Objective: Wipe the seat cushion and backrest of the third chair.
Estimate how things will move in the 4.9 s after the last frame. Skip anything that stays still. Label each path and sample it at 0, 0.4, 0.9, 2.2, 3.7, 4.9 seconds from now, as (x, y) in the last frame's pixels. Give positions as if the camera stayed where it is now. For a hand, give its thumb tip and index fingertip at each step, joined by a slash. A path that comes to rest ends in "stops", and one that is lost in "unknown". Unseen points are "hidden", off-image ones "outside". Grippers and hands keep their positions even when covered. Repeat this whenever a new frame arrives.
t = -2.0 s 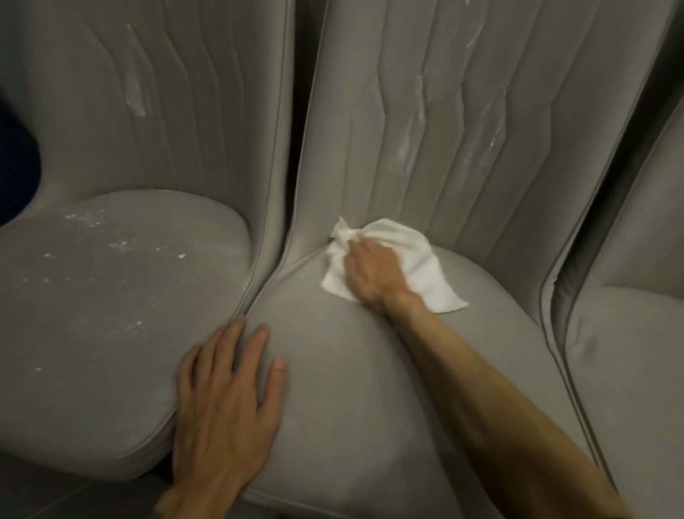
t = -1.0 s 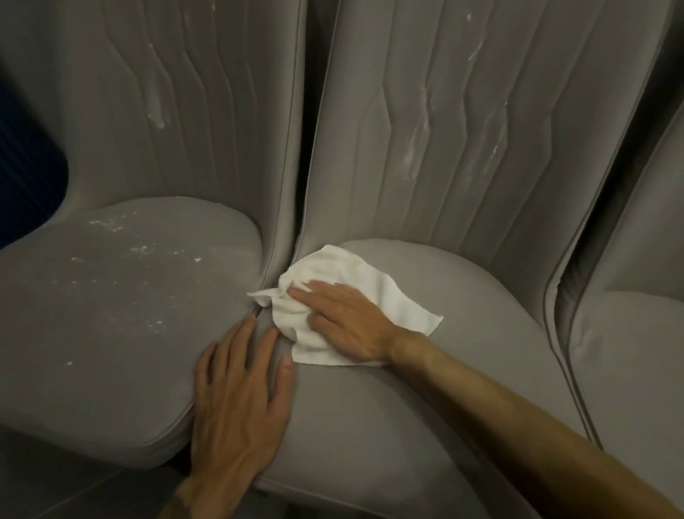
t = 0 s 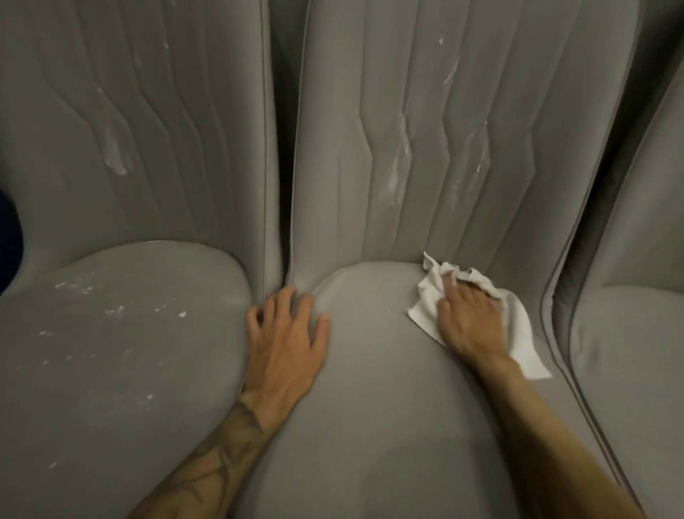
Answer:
white cloth rag: (478, 316) (479, 311) (507, 215) (488, 120) (416, 203) (459, 34)
left hand: (320, 318)/(308, 305) (320, 315)/(306, 294) (349, 141)/(336, 91) (346, 124)/(341, 73) stops
right hand: (449, 296)/(450, 269) (456, 300)/(453, 273) (473, 199)/(491, 158) (456, 103)/(488, 59) (383, 197)/(388, 170) (417, 25)/outside

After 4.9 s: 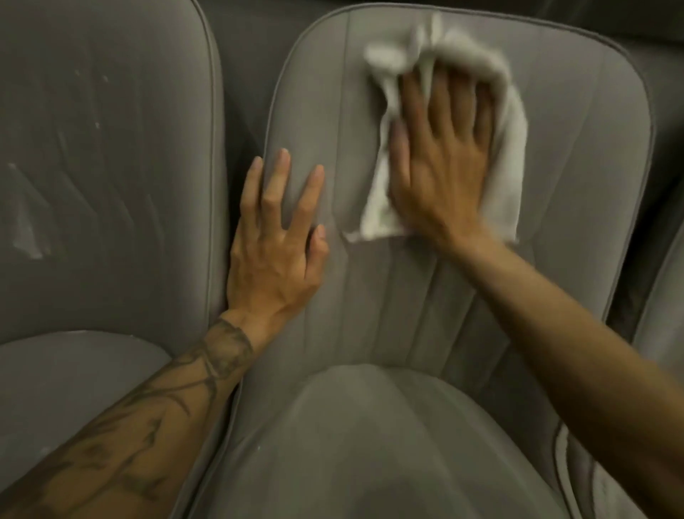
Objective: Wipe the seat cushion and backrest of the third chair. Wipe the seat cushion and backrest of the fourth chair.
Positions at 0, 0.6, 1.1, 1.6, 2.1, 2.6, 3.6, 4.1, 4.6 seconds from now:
white cloth rag: (449, 134) (361, 153) (376, 256) (385, 311) (383, 375) (332, 407) outside outside outside
left hand: (311, 220)/(309, 166) (324, 221)/(301, 177) (325, 228)/(299, 186) (323, 222)/(300, 174) (326, 228)/(301, 177) outside outside outside outside
right hand: (401, 121)/(417, 68) (325, 145)/(338, 92) (340, 258)/(349, 219) (367, 303)/(366, 272) (374, 377)/(359, 362) (307, 418)/(303, 390) outside outside outside

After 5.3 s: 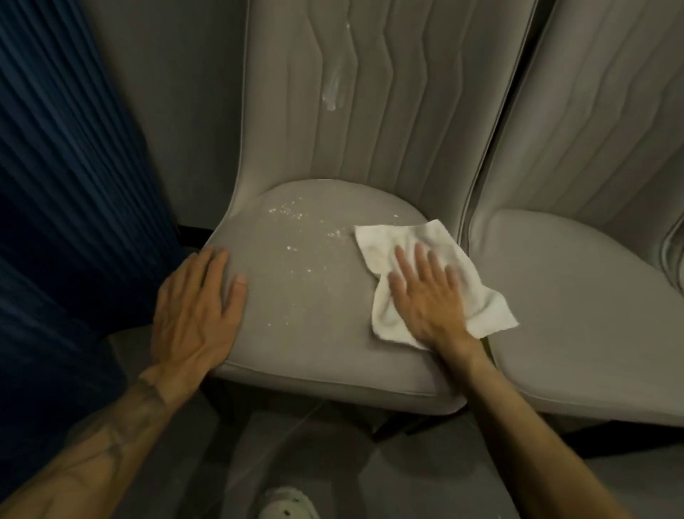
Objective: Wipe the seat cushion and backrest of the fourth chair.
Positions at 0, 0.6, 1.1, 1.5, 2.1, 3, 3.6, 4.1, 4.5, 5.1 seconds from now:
white cloth rag: (430, 284) (385, 305) (393, 263) (391, 243) (396, 216) (358, 204) (259, 245) (283, 234) (304, 231) (349, 306)
left hand: (242, 277)/(224, 252) (259, 273)/(240, 245) (263, 274)/(245, 250) (255, 273)/(242, 244) (249, 270)/(237, 243) (248, 272)/(235, 245) (239, 268)/(226, 241) (228, 264)/(218, 237) (233, 269)/(222, 246) (233, 269)/(226, 252)
right hand: (397, 274)/(403, 244) (359, 295)/(354, 262) (377, 251)/(375, 229) (370, 233)/(367, 211) (378, 206)/(385, 195) (325, 202)/(332, 183) (228, 248)/(219, 226) (262, 225)/(254, 202) (291, 225)/(280, 204) (330, 297)/(315, 265)

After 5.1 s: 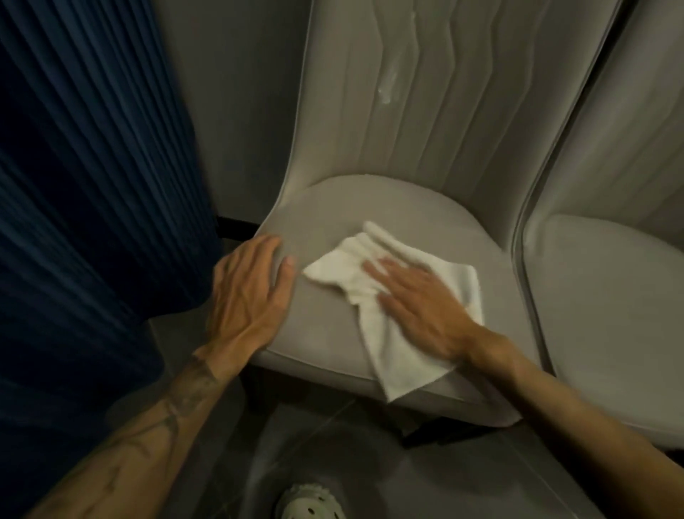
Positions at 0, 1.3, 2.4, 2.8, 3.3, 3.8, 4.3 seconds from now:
white cloth rag: (401, 305) (447, 218) (355, 213) (285, 235) (435, 216) (466, 228) (469, 140)
left hand: (289, 258)/(278, 241) (303, 257)/(286, 238) (287, 188)/(289, 187) (230, 157)/(244, 157) (324, 181)/(309, 176) (316, 165)/(305, 156) (339, 79)/(324, 69)
right hand: (382, 294)/(367, 260) (414, 206)/(426, 187) (325, 191)/(327, 174) (254, 215)/(246, 203) (425, 200)/(424, 193) (453, 211)/(448, 200) (458, 129)/(469, 101)

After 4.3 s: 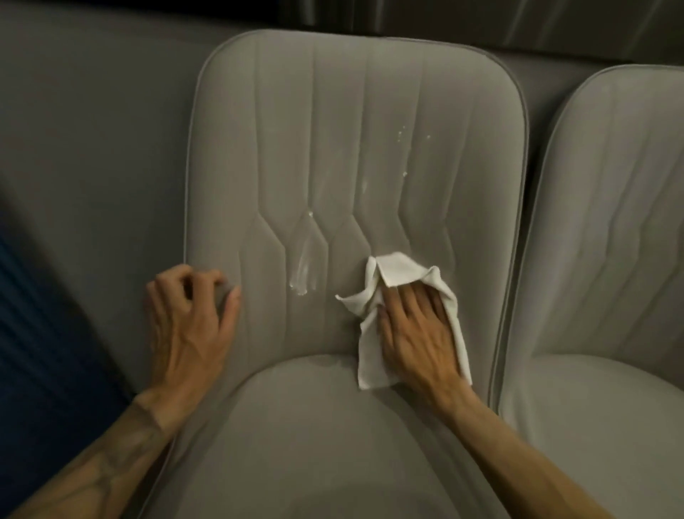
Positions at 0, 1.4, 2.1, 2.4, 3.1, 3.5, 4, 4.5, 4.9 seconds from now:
white cloth rag: (406, 319) (437, 211) (396, 253) (420, 145) (380, 262) (387, 130) (375, 128) (352, 161) (330, 320)
left hand: (233, 292)/(213, 283) (250, 235)/(238, 188) (248, 236)/(237, 189) (246, 233)/(237, 188) (246, 233)/(237, 186) (245, 234)/(236, 187) (242, 233)/(233, 187) stops
right hand: (391, 307)/(396, 275) (400, 216)/(425, 164) (377, 221)/(378, 182) (384, 155)/(409, 111) (341, 270)/(357, 224) (352, 127)/(369, 82) (346, 107)/(363, 64) (345, 172)/(363, 135) (314, 309)/(312, 297)

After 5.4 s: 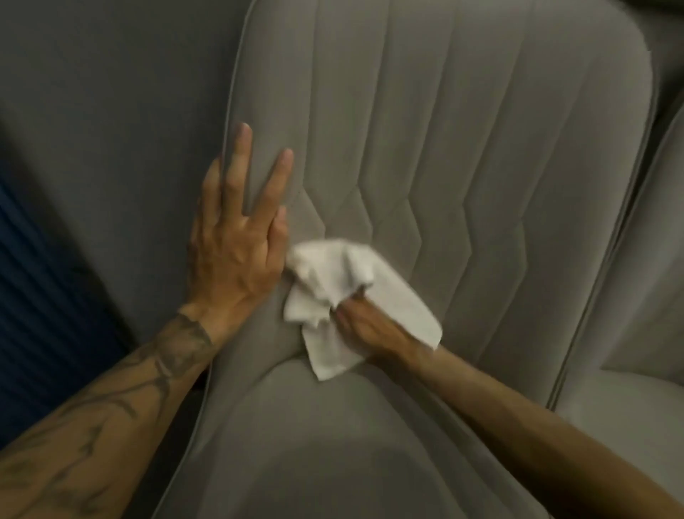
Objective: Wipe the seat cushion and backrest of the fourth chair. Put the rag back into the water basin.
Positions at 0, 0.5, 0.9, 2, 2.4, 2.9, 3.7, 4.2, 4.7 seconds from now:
white cloth rag: (353, 302) (346, 264) (346, 164) (301, 290) (340, 366) (262, 462) hidden hidden hidden
left hand: (273, 204)/(279, 152) (274, 204)/(273, 148) (279, 204)/(272, 156) (242, 237)/(206, 182) (226, 383)/(202, 329) (182, 485)/(184, 428) unknown
right hand: (341, 254)/(331, 244) (329, 267)/(330, 227) (294, 185)/(313, 126) (285, 288)/(286, 259) (332, 381)/(310, 354) (218, 500)/(200, 460) unknown

